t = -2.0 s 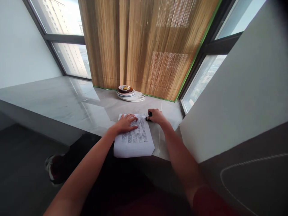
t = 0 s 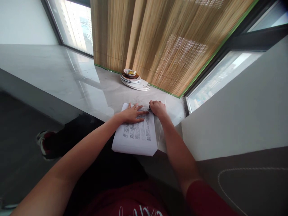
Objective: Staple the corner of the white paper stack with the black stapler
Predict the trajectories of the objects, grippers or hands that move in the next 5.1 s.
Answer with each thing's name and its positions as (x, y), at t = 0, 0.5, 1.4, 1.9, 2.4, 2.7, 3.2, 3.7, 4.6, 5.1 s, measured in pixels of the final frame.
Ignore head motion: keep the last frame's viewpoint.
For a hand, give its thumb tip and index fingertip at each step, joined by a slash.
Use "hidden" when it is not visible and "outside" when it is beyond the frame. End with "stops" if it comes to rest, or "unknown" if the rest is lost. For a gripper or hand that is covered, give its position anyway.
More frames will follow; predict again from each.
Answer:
black stapler: (152, 108) (151, 109) (151, 108) (156, 109) (156, 110) (154, 107) (162, 99) (138, 112) (126, 110) (126, 110)
white printed paper stack: (136, 130) (136, 130) (136, 130) (136, 130) (136, 130) (136, 130) (136, 130) (136, 130) (124, 125) (138, 126)
right hand: (151, 101)/(151, 106) (150, 102)/(151, 106) (150, 102)/(151, 107) (149, 103)/(150, 107) (148, 102)/(149, 106) (150, 106)/(152, 107) (160, 100)/(162, 100) (135, 112)/(138, 111) (125, 98)/(125, 95) (148, 103)/(148, 102)

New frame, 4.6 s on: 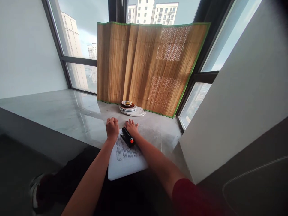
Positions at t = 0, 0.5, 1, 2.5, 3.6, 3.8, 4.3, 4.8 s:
black stapler: (127, 137) (127, 137) (142, 137) (142, 136) (142, 132) (141, 133) (144, 137) (147, 136)
white printed paper stack: (127, 153) (141, 152) stops
small strip of staples: hidden hidden hidden hidden hidden hidden (129, 127) (138, 135)
left hand: (115, 120)/(118, 122) (124, 124)/(126, 126) (136, 142)/(135, 132) (134, 140)/(134, 130) (131, 129)/(135, 129) (131, 131)/(134, 130) (132, 127)/(130, 125) (138, 140)/(138, 135)
right hand: (126, 126)/(126, 123) (147, 127)/(147, 126) (144, 141)/(143, 136) (143, 137)/(142, 133) (145, 136)/(139, 135) (145, 137)/(138, 136) (141, 139)/(142, 135) (139, 140)/(136, 141)

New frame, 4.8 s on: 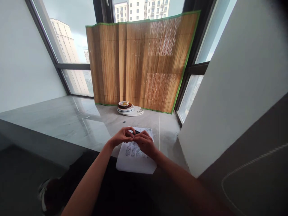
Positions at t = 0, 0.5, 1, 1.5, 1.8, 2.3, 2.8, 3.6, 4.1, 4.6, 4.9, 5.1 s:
black stapler: (137, 133) (137, 133) (137, 133) (139, 135) (140, 133) (141, 133) (144, 130) (150, 126) (155, 132) (151, 133) (148, 133) (148, 133)
white printed paper stack: (136, 151) (136, 151) (136, 151) (136, 151) (136, 151) (136, 151) (136, 151) (139, 149) (136, 154) (135, 159) stops
small strip of staples: (124, 122) (124, 124) (123, 126) (126, 127) (129, 130) hidden hidden hidden hidden hidden hidden hidden
small strip of staples: (134, 135) (154, 130) (156, 129) (158, 127) stops
left hand: (134, 140)/(135, 134) (125, 126)/(127, 123) (123, 127)/(125, 128) (128, 127)/(128, 125) (131, 131)/(131, 130) (132, 133)/(132, 132) (130, 131)/(131, 130) (136, 136)/(137, 132) (141, 144)/(143, 137) (143, 147)/(148, 139) stops
right hand: (135, 140)/(132, 141) (157, 132)/(153, 131) (160, 131)/(156, 129) (137, 138)/(137, 132) (139, 136)/(138, 129) (139, 135)/(137, 128) (143, 131)/(141, 125) (150, 128)/(148, 123) (156, 133)/(155, 128) (151, 134)/(149, 128) (152, 133)/(147, 129) (152, 133)/(146, 129)

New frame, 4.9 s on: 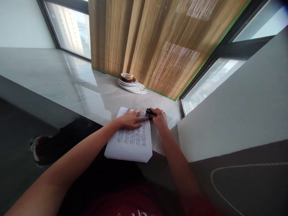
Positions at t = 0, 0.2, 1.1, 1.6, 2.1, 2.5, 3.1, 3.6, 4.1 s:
black stapler: (151, 113) (150, 114) (152, 114) (151, 114) (150, 114) (148, 115) (156, 106) (148, 117) (143, 115)
white printed paper stack: (130, 135) (130, 135) (130, 135) (130, 134) (130, 134) (130, 134) (130, 134) (137, 132) (132, 127)
right hand: (152, 115)/(148, 109) (152, 115)/(147, 109) (153, 114)/(149, 109) (153, 114)/(148, 109) (153, 115)/(147, 110) (151, 115)/(146, 113) (156, 110)/(157, 105) (149, 116)/(149, 114) (143, 110)/(146, 105)

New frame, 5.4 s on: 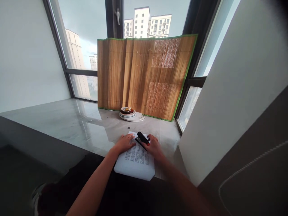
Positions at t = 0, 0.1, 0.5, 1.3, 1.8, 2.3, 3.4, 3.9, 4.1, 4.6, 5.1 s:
white printed paper stack: (136, 157) (136, 156) (137, 157) (135, 153) (135, 153) (135, 153) (135, 153) (135, 153) (135, 153) (138, 151) (140, 152)
left hand: (135, 144)/(136, 138) (136, 144)/(136, 137) (135, 145)/(135, 137) (132, 131)/(131, 129) (132, 134)/(133, 134) (133, 134)/(132, 135) (131, 135)/(132, 135) (129, 129)/(126, 128) (130, 130)/(127, 129) (131, 130)/(128, 129) (132, 132)/(129, 130)
right hand: (143, 140)/(145, 138) (144, 142)/(145, 141) (149, 138)/(148, 140) (143, 142)/(143, 139) (144, 142)/(139, 140) (144, 143)/(137, 142) (143, 144)/(137, 143) (142, 144)/(141, 140) (142, 145)/(141, 140) (144, 143)/(142, 138) (145, 144)/(142, 140)

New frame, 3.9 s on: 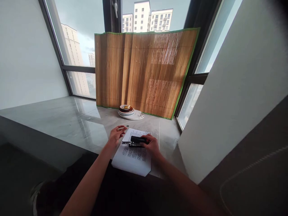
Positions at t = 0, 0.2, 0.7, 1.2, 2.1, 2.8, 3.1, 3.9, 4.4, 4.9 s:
white printed paper stack: (133, 152) (133, 152) (136, 150) (139, 151) stops
left hand: (127, 128)/(124, 127) (128, 128)/(125, 127) (128, 129)/(126, 127) (130, 130)/(127, 128) (138, 139)/(137, 137) (139, 141)/(139, 137) (139, 140)/(139, 138) (139, 139)/(138, 141) (139, 141)/(138, 142) (126, 128)/(127, 127)
right hand: (140, 143)/(140, 138) (141, 143)/(139, 138) (142, 141)/(140, 136) (144, 142)/(140, 138) (138, 141)/(139, 142) (140, 140)/(140, 140) (139, 140)/(140, 140) (139, 140)/(138, 141) (139, 142)/(137, 141) (146, 135)/(143, 135)

